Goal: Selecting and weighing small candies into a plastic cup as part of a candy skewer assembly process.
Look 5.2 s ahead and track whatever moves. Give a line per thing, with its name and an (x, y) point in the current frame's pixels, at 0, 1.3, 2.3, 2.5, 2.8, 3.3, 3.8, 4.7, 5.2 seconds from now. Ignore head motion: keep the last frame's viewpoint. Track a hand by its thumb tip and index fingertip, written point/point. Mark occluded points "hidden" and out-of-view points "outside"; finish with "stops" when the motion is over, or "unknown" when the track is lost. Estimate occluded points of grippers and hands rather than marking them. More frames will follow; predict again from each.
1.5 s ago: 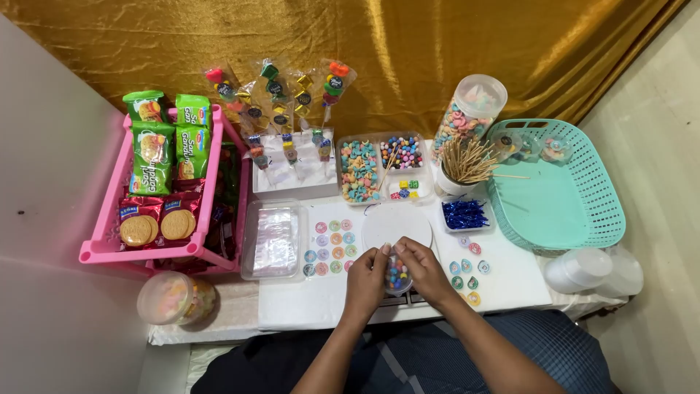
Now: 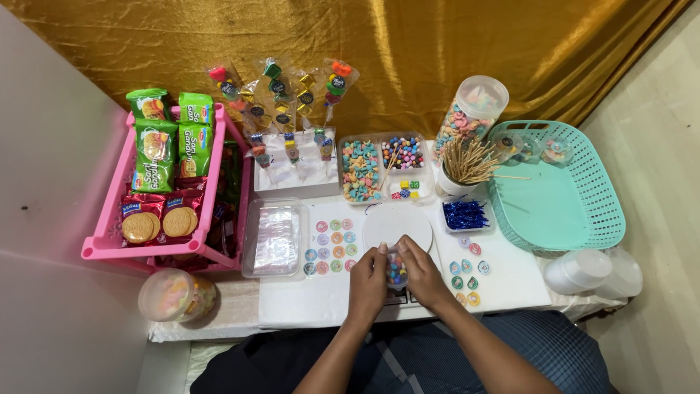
lidded plastic cup of candies: (396, 271) (343, 239) (346, 240) (348, 241) (351, 242) (348, 239) (368, 246) (402, 232) (400, 231)
left hand: (379, 245)/(388, 267) (322, 227)/(341, 244) (325, 228)/(342, 244) (329, 227)/(347, 244) (332, 229)/(349, 245) (327, 227)/(344, 239) (350, 231)/(362, 243) (356, 232)/(366, 238) (325, 224)/(346, 236)
right hand: (401, 244)/(391, 260) (422, 283)/(432, 295) (440, 248)/(443, 265) (445, 235)/(443, 244) (460, 218)/(457, 228) (467, 212)/(460, 223) (409, 253)/(412, 221) (390, 245)/(409, 207) (447, 220)/(446, 219)

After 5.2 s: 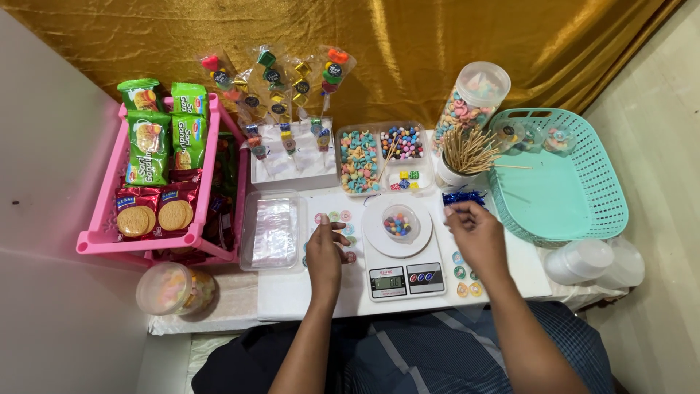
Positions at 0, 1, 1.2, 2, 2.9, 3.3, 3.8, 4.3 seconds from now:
clear sheet with a few round stickers: (467, 264) (467, 264) (467, 264) (467, 264) (470, 274) hidden (430, 275) (415, 276)
round pale purple sticker: (468, 233) (468, 233) (468, 233) (468, 233) hidden hidden (429, 239) (432, 244)
left hand: (324, 216)/(345, 228) (325, 217)/(341, 228) (324, 219)/(336, 229) (324, 223)/(333, 227) (337, 228)/(344, 230) (401, 251)/(406, 233) (415, 257)/(420, 239) (398, 250)/(403, 235)
right hand: (447, 212)/(447, 210) (419, 277)/(437, 286) (419, 275)/(434, 284) (466, 255)/(472, 231) (477, 244)/(481, 229) (470, 243)/(471, 220) (424, 246)/(429, 229) (430, 242)/(436, 241)

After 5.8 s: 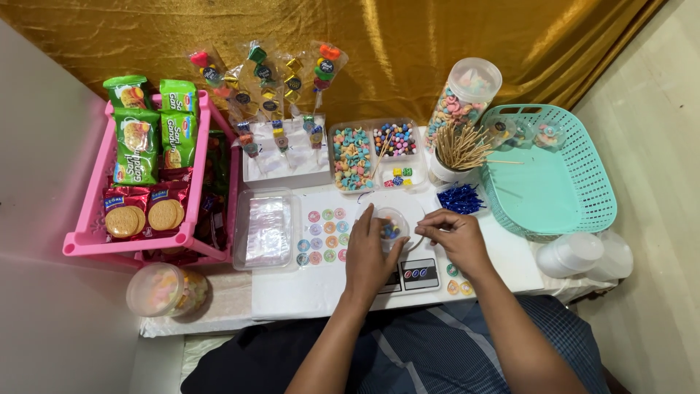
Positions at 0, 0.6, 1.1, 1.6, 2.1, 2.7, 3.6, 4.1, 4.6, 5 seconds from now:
round pale purple sticker: (418, 230) (398, 229) stops
left hand: (407, 239)/(388, 223) (405, 245)/(388, 212) (406, 250)/(392, 212) (409, 252)/(394, 214) (409, 254)/(395, 214) stops
right hand: (417, 231)/(419, 224) (398, 231)/(396, 222) (398, 231)/(393, 226) (400, 230)/(394, 231) (400, 232)/(397, 233) (401, 232)/(399, 231) (396, 227)/(391, 216) (394, 233)/(395, 224) (392, 240)/(393, 227) (394, 233)/(394, 227)

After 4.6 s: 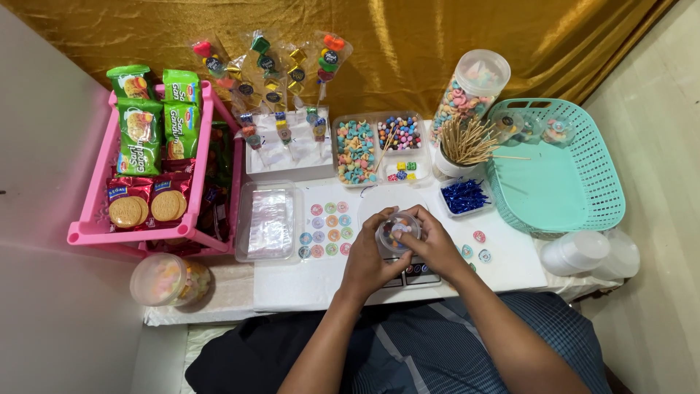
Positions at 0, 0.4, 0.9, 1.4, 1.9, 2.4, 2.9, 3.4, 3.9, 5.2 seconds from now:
lidded plastic cup of candies: (398, 235) (399, 235) (400, 235) (398, 235) (397, 235) (397, 235) (399, 236) (399, 236) (402, 236) (511, 155)
round pale purple sticker: (400, 230) (401, 229) (401, 232) (400, 230) (399, 230) (399, 231) (400, 231) (399, 232) (403, 232) (510, 153)
right hand: (395, 235)/(396, 222) (397, 228)/(397, 222) (400, 225)/(398, 222) (401, 229)/(399, 220) (399, 227)/(395, 219) (399, 237)/(398, 222) (396, 240)/(397, 224) (398, 230)/(393, 222) (391, 256)/(402, 202) (489, 164)/(517, 136)

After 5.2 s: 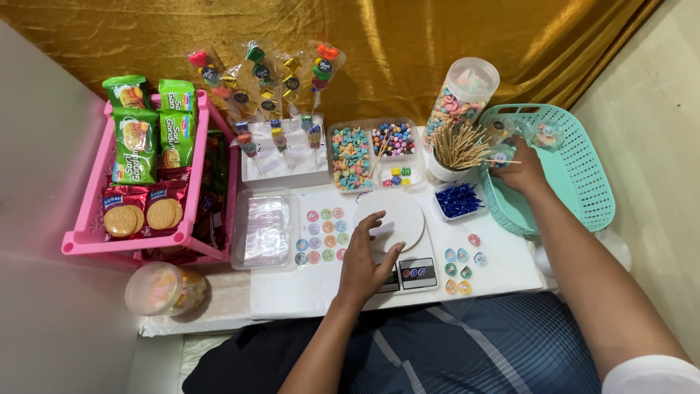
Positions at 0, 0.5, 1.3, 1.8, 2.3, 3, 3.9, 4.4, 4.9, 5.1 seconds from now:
empty clear cup with hinged lid: (578, 250) (578, 250) (578, 250) (578, 250) (584, 251) (587, 255) (592, 252) (597, 251) (616, 256) (617, 256)
left hand: (402, 244)/(379, 216) (399, 242)/(380, 217) (397, 243)/(386, 218) (391, 244)/(385, 220) (388, 246)/(384, 223) (383, 242)/(381, 225) (377, 242)/(382, 230) (374, 240)/(379, 228) stops
right hand: (480, 168)/(507, 140) (492, 173)/(514, 152) (513, 211)/(521, 192) (566, 267)/(584, 243) (566, 256)/(612, 230) (570, 256)/(606, 240) (575, 261)/(604, 251) (581, 261)/(611, 249) (590, 268)/(632, 261) (588, 263)/(635, 260)

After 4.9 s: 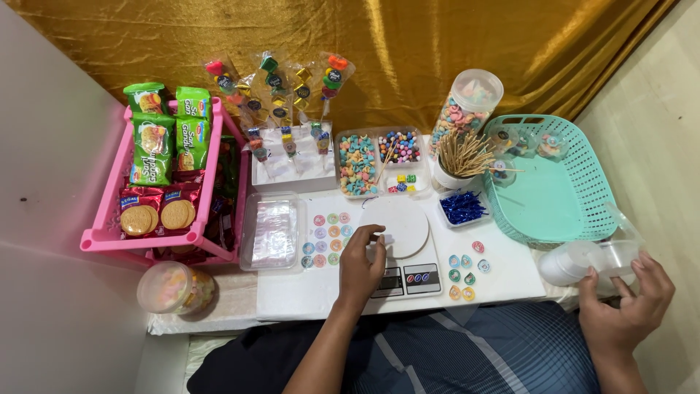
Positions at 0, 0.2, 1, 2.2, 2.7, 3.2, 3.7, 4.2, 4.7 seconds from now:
empty clear cup with hinged lid: (618, 257) (619, 256) (397, 229) (343, 213) (338, 208) (327, 206) stops
small wooden tongs: (385, 163) (385, 163) (385, 163) (385, 163) (387, 154) (397, 135) (373, 154) (368, 157) (379, 147)
left hand: (381, 240)/(383, 230) (380, 240)/(382, 228) (391, 248)/(368, 212) (366, 226)/(323, 202) (360, 222)/(318, 199) (350, 218)/(308, 198) stops
right hand: (594, 272)/(635, 264) (592, 267)/(637, 263) (394, 255)/(429, 220) (393, 179)/(377, 172) (393, 169)/(385, 169) (394, 132)/(395, 129) (372, 161)/(367, 135) (366, 160)/(365, 139) (376, 143)/(372, 139)

